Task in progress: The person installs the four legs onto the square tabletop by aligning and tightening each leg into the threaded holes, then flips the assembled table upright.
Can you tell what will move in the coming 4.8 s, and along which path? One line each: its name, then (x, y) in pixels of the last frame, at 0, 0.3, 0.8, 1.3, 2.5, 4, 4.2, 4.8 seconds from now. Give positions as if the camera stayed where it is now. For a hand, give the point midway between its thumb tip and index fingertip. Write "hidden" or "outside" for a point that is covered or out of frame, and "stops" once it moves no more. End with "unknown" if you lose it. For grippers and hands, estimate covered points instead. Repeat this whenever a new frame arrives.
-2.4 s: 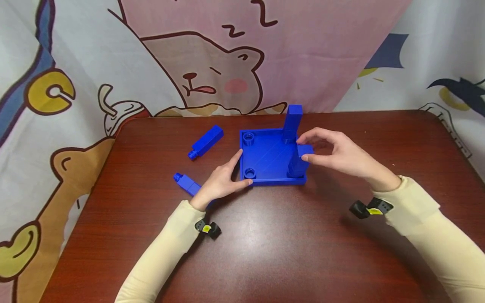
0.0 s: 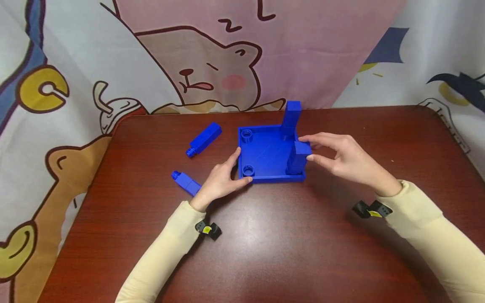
blue square table leg: (205, 140) (205, 140) (205, 140) (205, 140) (205, 140) (209, 136) (211, 134) (217, 128)
left hand: (250, 163) (251, 163) (251, 163) (251, 163) (223, 133) (220, 124) (222, 119) (218, 112)

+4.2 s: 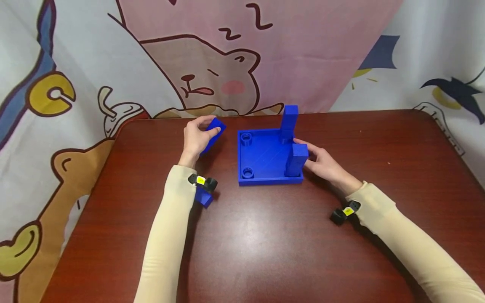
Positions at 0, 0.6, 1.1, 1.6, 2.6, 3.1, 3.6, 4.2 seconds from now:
blue square table leg: (211, 136) (217, 131) (227, 131) (234, 119) (244, 124) stops
left hand: (222, 122) (218, 116) (227, 115) (232, 106) (243, 113) (248, 113) (249, 109) (248, 113)

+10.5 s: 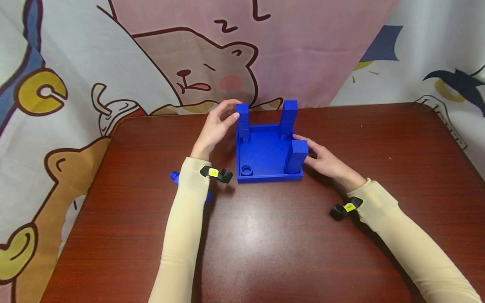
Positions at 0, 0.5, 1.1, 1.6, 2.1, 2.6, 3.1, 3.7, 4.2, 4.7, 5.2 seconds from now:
blue square table leg: (176, 178) (176, 178) (176, 178) (176, 178) (176, 178) (176, 178) (195, 190) (196, 184) (192, 178) (198, 173) (210, 163)
left hand: (246, 108) (245, 108) (245, 108) (228, 114) (215, 140) (206, 166) (210, 189) (208, 186) (204, 178) (206, 169) (214, 158)

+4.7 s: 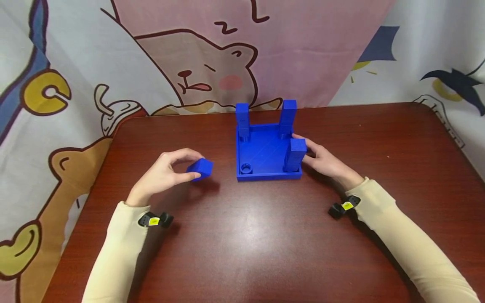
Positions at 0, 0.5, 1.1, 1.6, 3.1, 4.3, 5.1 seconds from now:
blue square table leg: (199, 170) (211, 161) (226, 149) (243, 152) (247, 155) stops
left hand: (207, 168) (215, 157) (228, 141) (241, 144) (248, 143) (247, 143) (249, 148)

